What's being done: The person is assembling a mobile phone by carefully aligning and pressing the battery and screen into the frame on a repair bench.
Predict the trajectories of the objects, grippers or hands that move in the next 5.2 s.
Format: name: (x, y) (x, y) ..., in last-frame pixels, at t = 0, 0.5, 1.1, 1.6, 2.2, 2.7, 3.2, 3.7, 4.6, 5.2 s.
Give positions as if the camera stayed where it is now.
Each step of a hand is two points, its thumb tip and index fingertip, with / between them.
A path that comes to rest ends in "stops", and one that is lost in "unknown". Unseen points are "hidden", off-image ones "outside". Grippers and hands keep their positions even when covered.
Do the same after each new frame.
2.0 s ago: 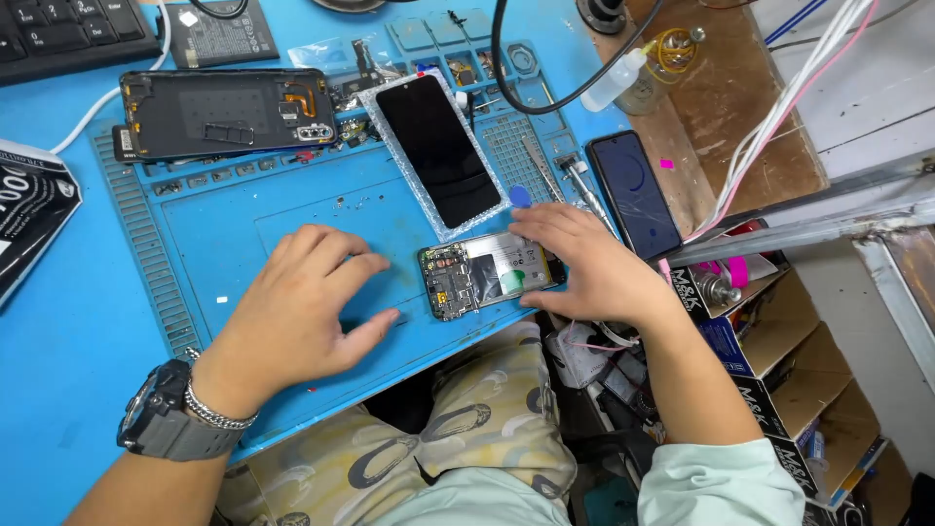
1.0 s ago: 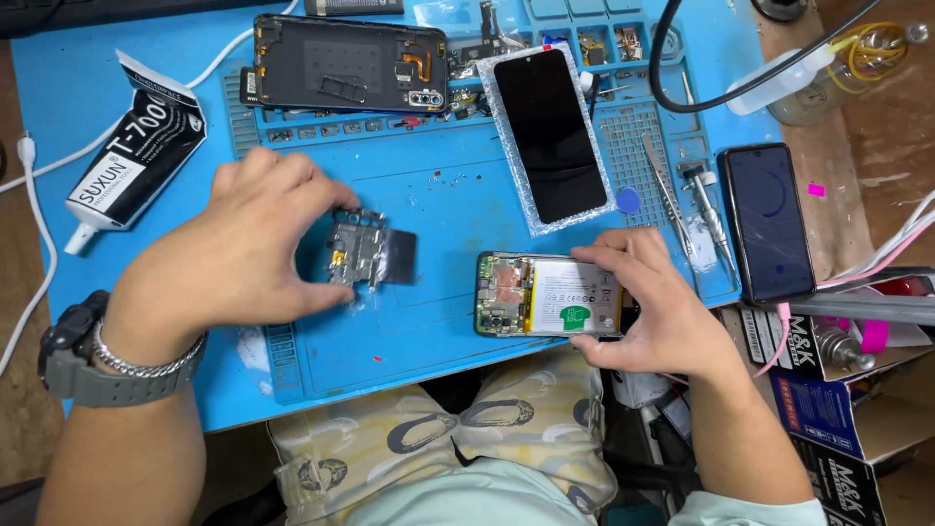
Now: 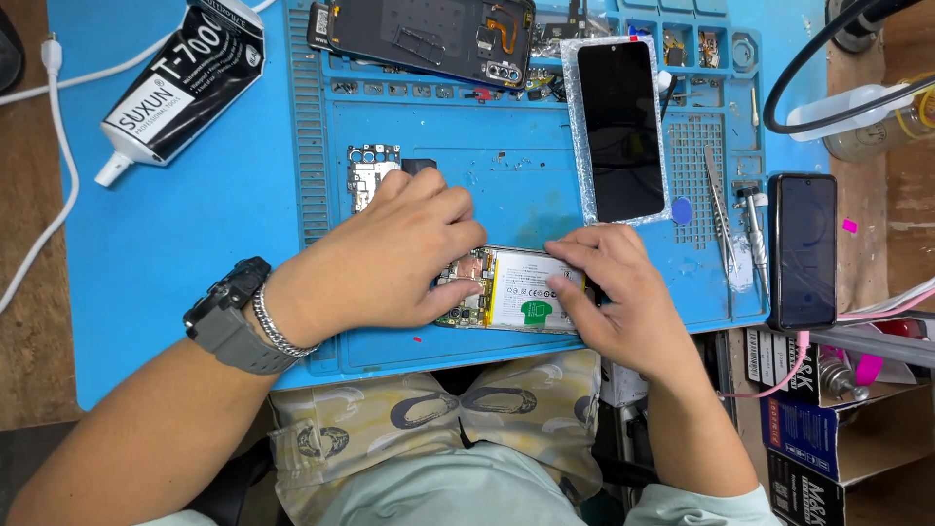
left hand: (477, 286)/(462, 259) (478, 291)/(475, 254) (494, 286)/(506, 253) (513, 253)/(503, 251) (513, 247)/(492, 250) (514, 251)/(508, 243) (504, 244)/(509, 257) (513, 264)/(507, 257) (513, 295)/(508, 257) (515, 300)/(509, 260)
right hand: (554, 283)/(548, 246) (545, 252)/(541, 252) (556, 335)/(554, 328) (582, 306)/(590, 270) (555, 300)/(579, 232) (570, 253)/(563, 257) (571, 255)/(572, 252) (543, 285)/(562, 252) (471, 410)/(508, 342) (473, 398)/(525, 324)

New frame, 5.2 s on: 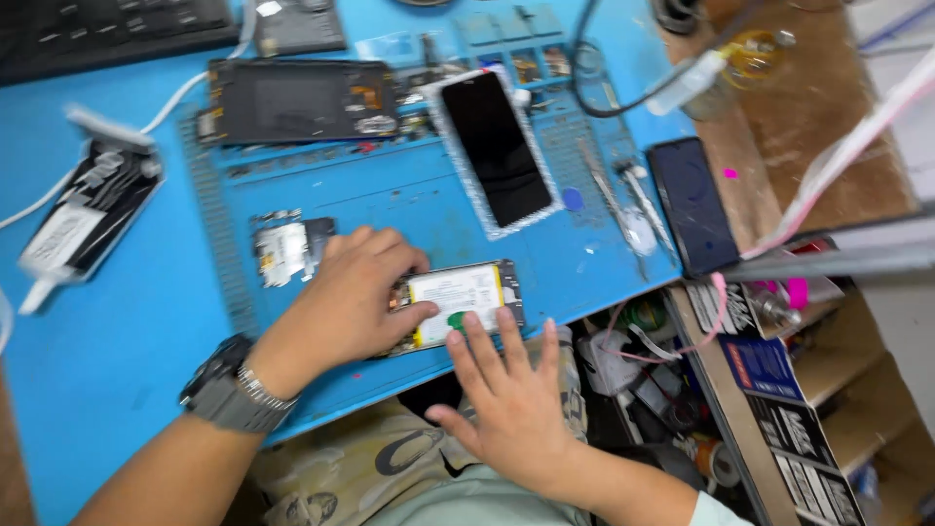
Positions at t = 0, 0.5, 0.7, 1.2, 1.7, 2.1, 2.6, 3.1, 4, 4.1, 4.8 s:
open phone frame with battery: (441, 307) (468, 304) (449, 303) (410, 304) (412, 307) (423, 293) (408, 299) (428, 309) (361, 331) (352, 327) (341, 314)
black replacement screen with orange flex cable: (497, 149) (497, 149) (497, 149) (497, 149) (497, 149) (497, 149) (497, 149) (497, 149) (504, 153) (508, 165) (551, 203)
clear bubble wrap sleeve: (492, 153) (492, 153) (492, 153) (492, 153) (492, 153) (492, 153) (492, 153) (492, 153) (493, 159) (497, 171) (539, 215)
left hand: (438, 314)/(425, 280) (434, 319)/(433, 283) (431, 318)/(434, 287) (390, 298)/(428, 287) (389, 382)/(407, 262) (410, 367)/(401, 292) (400, 369)/(394, 306) (411, 314)/(387, 308) (351, 381)/(340, 317) (351, 373)/(338, 310) (348, 336)/(331, 279)
right hand: (426, 414)/(450, 333) (434, 360)/(470, 261) (430, 350)/(453, 256) (429, 357)/(436, 272) (466, 348)/(466, 275) (475, 337)/(463, 277) (445, 344)/(433, 285) (476, 248)/(489, 202) (504, 206)/(518, 137) (517, 218)/(524, 146) (577, 257)/(550, 181)

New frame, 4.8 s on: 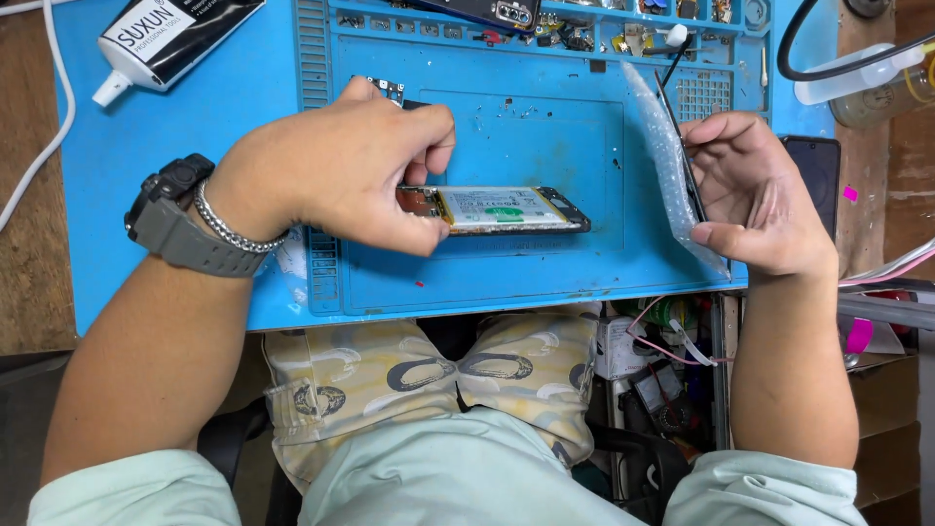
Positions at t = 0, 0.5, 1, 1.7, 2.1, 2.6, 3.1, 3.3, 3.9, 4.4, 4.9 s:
open phone frame with battery: (482, 209) (488, 236) (477, 232) (480, 247) (489, 238) (609, 263) stops
black replacement screen with orange flex cable: (684, 164) (666, 188) (640, 214) (685, 197) (820, 191) (852, 227) outside (927, 293) (643, 241) (669, 235) (674, 234)
clear bubble wrap sleeve: (669, 172) (627, 216) (598, 262) (585, 317) (585, 317) (612, 259) (625, 248) (601, 231) stops
left hand: (436, 242)/(431, 175) (430, 286)/(437, 216) (432, 285)/(435, 207) (526, 288)/(552, 212) (528, 251)/(556, 195) (571, 355)/(591, 312) (558, 259)/(577, 250) (548, 262)/(603, 233) (532, 199)/(536, 214) (532, 230)/(520, 228) (518, 225)/(512, 216)
right hand: (695, 231)/(700, 137) (679, 242)/(676, 160) (646, 260)/(633, 196) (651, 288)/(701, 174) (711, 288)/(822, 111) (782, 283)/(861, 178) outside (881, 359)/(916, 224) (663, 260)/(670, 237) (682, 260)/(692, 226) (684, 269)/(692, 229)

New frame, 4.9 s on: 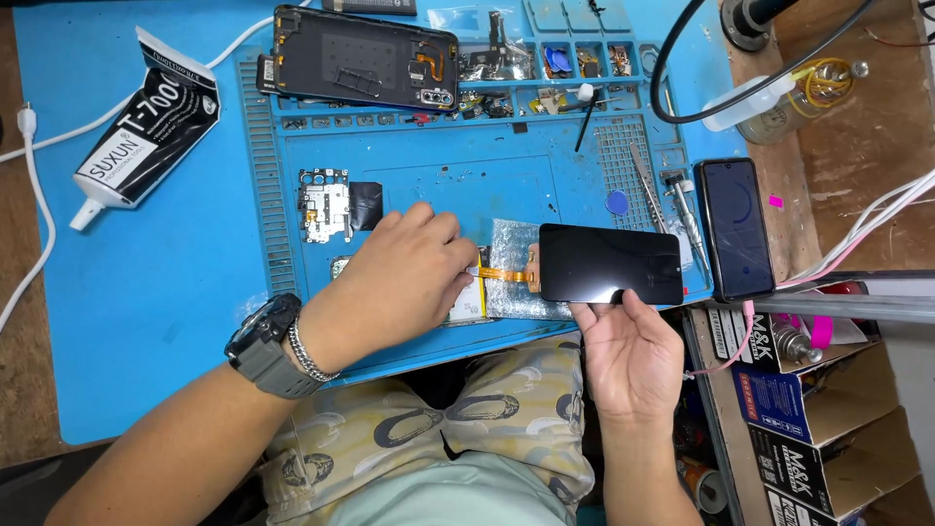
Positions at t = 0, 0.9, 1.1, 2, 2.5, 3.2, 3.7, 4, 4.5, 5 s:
open phone frame with battery: (457, 300) (457, 300) (457, 300) (437, 281) (440, 274) (442, 273) (440, 274) (435, 280) stops
black replacement screen with orange flex cable: (611, 266) (575, 265) (571, 258) (556, 255) stops
clear bubble wrap sleeve: (529, 272) (529, 272) (545, 268) stops
left hand: (463, 279)/(459, 271) (406, 272)/(413, 274) (388, 282)/(405, 273) (375, 293)/(350, 280) (372, 286)/(351, 276) (361, 277)/(357, 265) (360, 278)/(358, 268) (370, 300)/(359, 278) (379, 315)/(368, 270) (384, 321)/(374, 270)
right hand: (625, 296)/(627, 258) (544, 329)/(538, 245) (546, 309)/(523, 237) (404, 319)/(390, 320) (396, 317)/(372, 311) (405, 314)/(377, 309) (386, 329)/(382, 324) (439, 321)/(403, 295) (551, 285)/(552, 226) (544, 315)/(530, 220)

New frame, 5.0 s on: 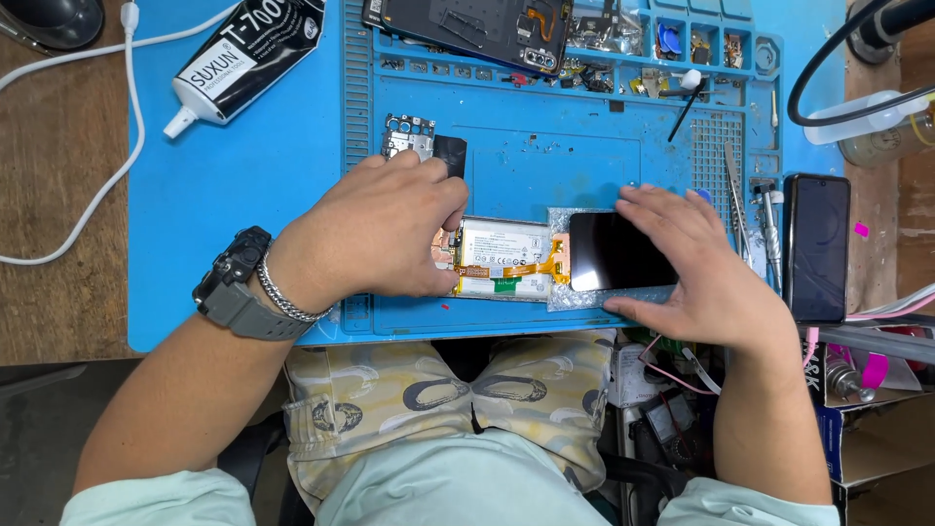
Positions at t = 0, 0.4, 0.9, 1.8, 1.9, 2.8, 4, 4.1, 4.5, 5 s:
open phone frame with battery: (488, 257) (489, 264) (490, 268) (486, 268) (485, 268) (483, 268) (468, 267) (465, 265) (480, 270) (489, 272)
left hand: (449, 287)/(446, 234) (448, 290)/(445, 224) (445, 334)/(457, 227) (442, 325)/(451, 230) (441, 329)/(452, 230) (450, 247)/(440, 250) (432, 245)/(442, 233) (437, 248)/(445, 234) (451, 248)/(437, 237) (458, 260)/(449, 241)
right hand: (612, 309)/(616, 207) (617, 300)/(607, 206) (623, 303)/(619, 214) (612, 308)/(597, 208) (613, 312)/(601, 211) (515, 325)/(516, 265) (440, 338)/(442, 261) (435, 329)/(444, 260) (472, 366)/(477, 307) (490, 336)/(488, 292)

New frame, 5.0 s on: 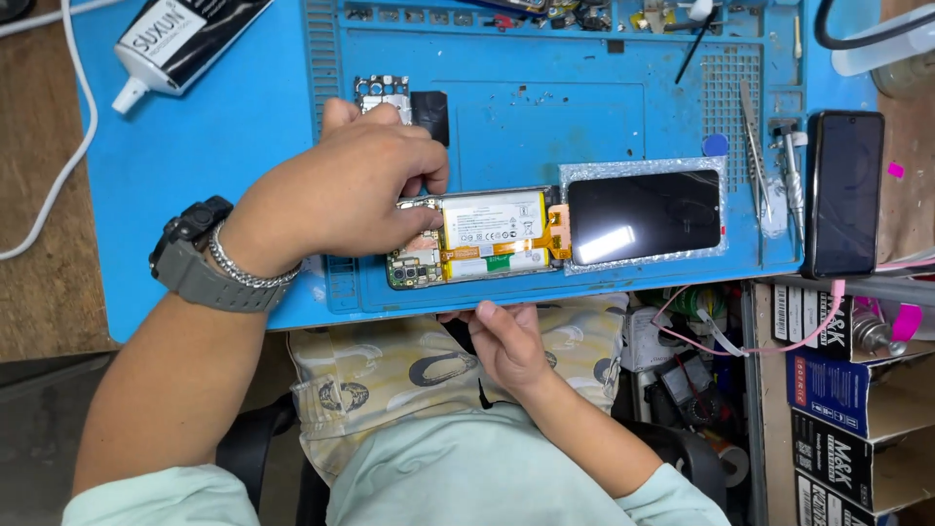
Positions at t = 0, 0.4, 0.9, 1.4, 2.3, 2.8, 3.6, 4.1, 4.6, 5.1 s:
left hand: (441, 226)/(430, 207) (438, 229)/(429, 208) (435, 224)/(458, 205) stops
right hand: (482, 305)/(479, 260) (473, 288)/(502, 237) (472, 291)/(495, 248) (471, 291)/(499, 243) (466, 292)/(491, 241) (467, 291)/(490, 244) (469, 289)/(492, 249) stops

